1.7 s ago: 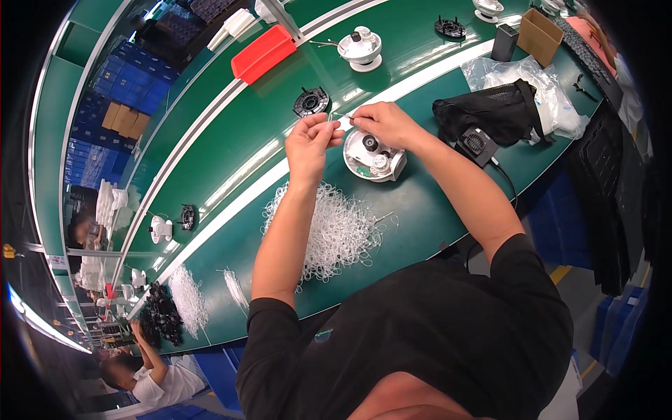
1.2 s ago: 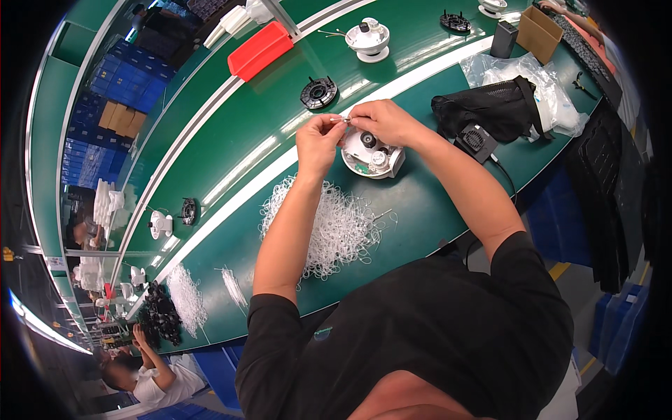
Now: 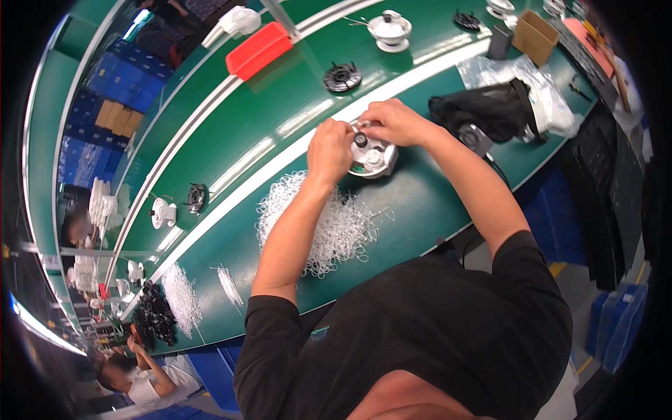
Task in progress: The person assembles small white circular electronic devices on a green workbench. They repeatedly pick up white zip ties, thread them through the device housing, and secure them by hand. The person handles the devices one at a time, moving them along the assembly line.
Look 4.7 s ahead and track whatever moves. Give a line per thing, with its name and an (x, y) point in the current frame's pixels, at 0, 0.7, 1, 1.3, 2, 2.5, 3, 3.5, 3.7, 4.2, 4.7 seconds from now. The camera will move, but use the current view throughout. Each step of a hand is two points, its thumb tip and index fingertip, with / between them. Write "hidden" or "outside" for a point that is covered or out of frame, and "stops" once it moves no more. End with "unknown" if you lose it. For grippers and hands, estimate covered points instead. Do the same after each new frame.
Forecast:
white round camera housing: (372, 152) (357, 153) (292, 103) (284, 100) (288, 88) stops
white round camera housing: (163, 212) (163, 212) (163, 212) (163, 212) (163, 212) (163, 212) (163, 212) (163, 212) (163, 212) (174, 170) (335, 154)
left hand: (352, 135)/(350, 134) (342, 143)/(345, 149) (277, 114)/(284, 117) (276, 112)/(282, 120) (398, 220)/(389, 217) (398, 214)/(397, 212) (329, 189)/(326, 188) (185, 188)/(190, 186) (179, 186)/(188, 191) (199, 174)/(201, 170) (317, 162)/(319, 154)
right hand: (368, 133)/(368, 128) (391, 103)/(385, 104) (382, 113)/(383, 113) (380, 117)/(381, 116) (381, 115)/(382, 114) (386, 112)/(386, 114) (393, 110)/(391, 110) (390, 114)/(390, 115) (388, 115)/(388, 115) (369, 120)/(365, 122) (348, 121)/(345, 113)

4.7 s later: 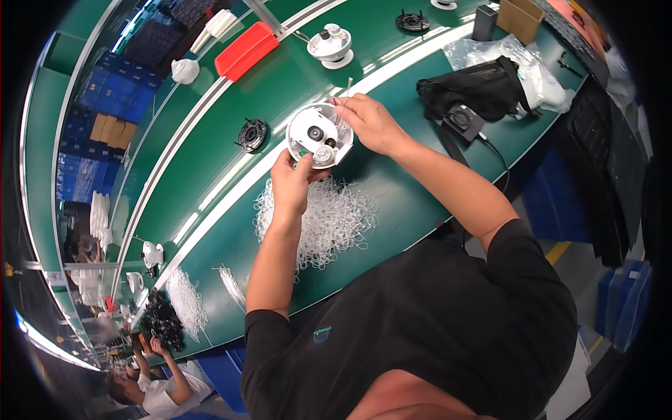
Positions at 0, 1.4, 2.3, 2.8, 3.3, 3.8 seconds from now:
white round camera housing: (318, 134) (369, 137) (371, 131) (370, 128) (370, 129) (367, 133)
small white loop tie: hidden hidden (329, 128) (336, 100) (347, 105) hidden
left hand: (308, 152)/(310, 146) (350, 151)/(348, 145) (332, 131)/(334, 130) (333, 101)/(330, 97) (350, 110)/(346, 107) (349, 114)/(348, 115)
right hand: (336, 110)/(332, 103) (379, 108)/(386, 106) (363, 102)/(359, 100) (356, 104)/(354, 100) (357, 107)/(352, 99) (352, 100)/(352, 100)

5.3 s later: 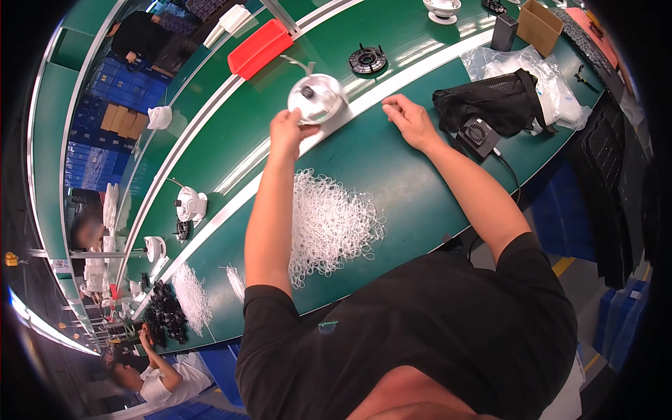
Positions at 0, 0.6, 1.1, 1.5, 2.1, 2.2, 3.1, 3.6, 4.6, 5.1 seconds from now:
white round camera housing: (316, 100) (311, 82) stops
white round camera housing: (190, 204) (190, 204) (190, 204) (190, 204) (190, 204) (190, 204) (190, 204) (207, 171) (371, 158) (367, 152)
left hand: (297, 108)/(305, 112) (334, 151)/(329, 150) (354, 184)/(348, 177) (365, 195)/(363, 189) (368, 187)/(363, 182) (366, 184)/(361, 180) (235, 173)/(241, 171) (226, 165)/(231, 165) (350, 161)/(353, 160) (329, 122)/(327, 113)
right hand: (387, 107)/(388, 105) (343, 295)/(347, 286) (369, 312)/(373, 317) (407, 157)/(410, 144) (404, 157)/(407, 154) (404, 157)/(407, 154) (409, 155)/(412, 154) (377, 151)/(373, 138) (366, 104)/(359, 111) (359, 120)/(354, 120)

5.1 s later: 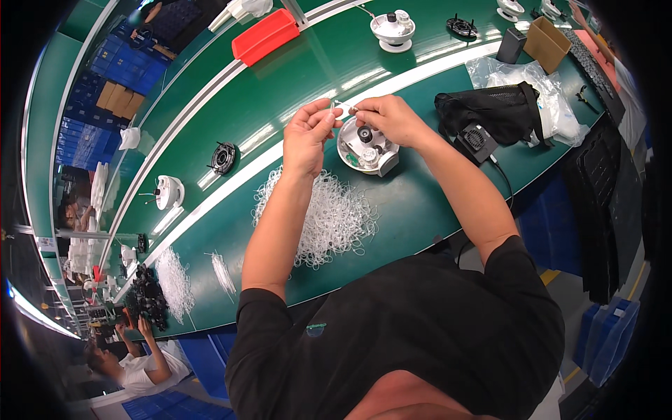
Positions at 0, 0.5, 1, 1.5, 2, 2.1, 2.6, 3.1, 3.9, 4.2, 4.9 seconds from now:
white round camera housing: (368, 145) (366, 146) (365, 147) (360, 151) (352, 151) (352, 149) (330, 69) (338, 56) stops
small white loop tie: (334, 107) (348, 113) hidden hidden hidden hidden hidden hidden hidden hidden hidden
left hand: (331, 114)/(329, 104) (346, 116)/(346, 112) (350, 127)/(349, 124) (342, 135)/(340, 133) (333, 131)/(329, 129) (331, 135)/(329, 134) (313, 85)/(318, 85) (346, 153)/(339, 152) (364, 188)/(367, 179) (347, 156)/(345, 155) (351, 167)/(346, 164)
right hand: (360, 115)/(355, 115) (358, 117)/(353, 115) (359, 107)/(356, 107) (360, 132)/(360, 126) (361, 127)/(360, 119) (367, 113)/(366, 104) (383, 107)/(384, 103) (384, 108)/(383, 106) (382, 109)/(382, 107) (366, 129)/(364, 122) (345, 156)/(340, 154)

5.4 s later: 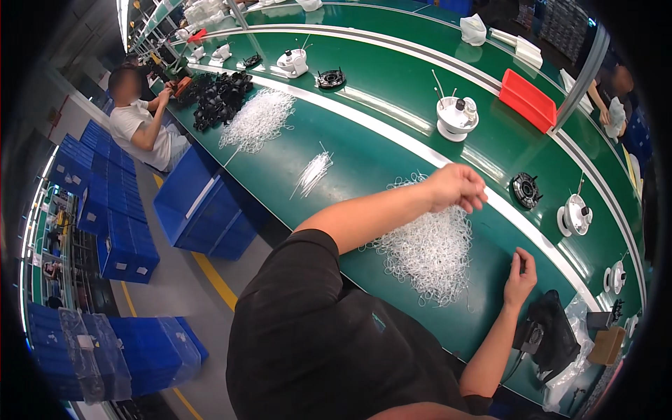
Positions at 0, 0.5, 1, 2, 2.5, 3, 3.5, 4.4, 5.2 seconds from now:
white round camera housing: (457, 117) (468, 123) (509, 168) (526, 288) (526, 289) (525, 287) (528, 292) (515, 284) (525, 160)
small white loop tie: hidden hidden hidden (512, 216) (520, 231) (516, 240) hidden hidden hidden
left hand: (480, 186)/(480, 188) (456, 123)/(452, 133) (482, 160)/(484, 160) (512, 217)/(514, 214) (518, 232)/(519, 226) (514, 242)/(512, 238) (508, 254)/(507, 250) (510, 258)/(503, 245) (509, 156)/(501, 156)
right hand: (517, 255)/(518, 251) (512, 254)/(513, 250) (544, 242)/(547, 231) (526, 243)/(519, 240) (523, 242)/(519, 239) (526, 242)/(522, 240) (525, 255)/(520, 253) (540, 255)/(535, 250) (535, 254)/(534, 253)

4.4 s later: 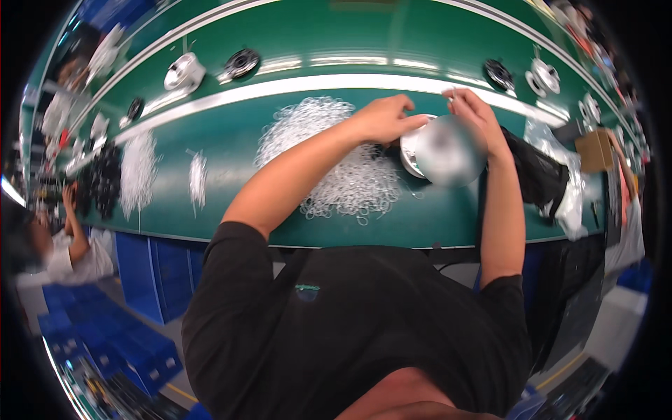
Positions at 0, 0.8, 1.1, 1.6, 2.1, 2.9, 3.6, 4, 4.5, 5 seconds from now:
white round camera housing: (433, 149) (375, 26) (412, 24) stops
white round camera housing: (184, 72) (184, 72) (184, 72) (184, 72) (184, 72) (184, 72) (249, 50) (302, 38) (443, 141) (446, 146)
left hand: (423, 123)/(409, 116) (361, 33)/(355, 39) (418, 185)/(417, 176) (413, 196)/(415, 193) (420, 194)/(418, 190) (355, 115)/(353, 110) (238, 54)/(245, 60) (283, 53)/(288, 51) (399, 128)/(398, 122) (395, 79)/(396, 75)
right hand: (455, 102)/(446, 100) (452, 104)/(451, 103) (451, 104)/(450, 103) (456, 106)/(455, 106) (455, 104)/(454, 107) (456, 105)/(454, 107) (457, 105)/(454, 104) (437, 89)/(433, 79) (435, 97)/(431, 95) (422, 94)/(416, 94)

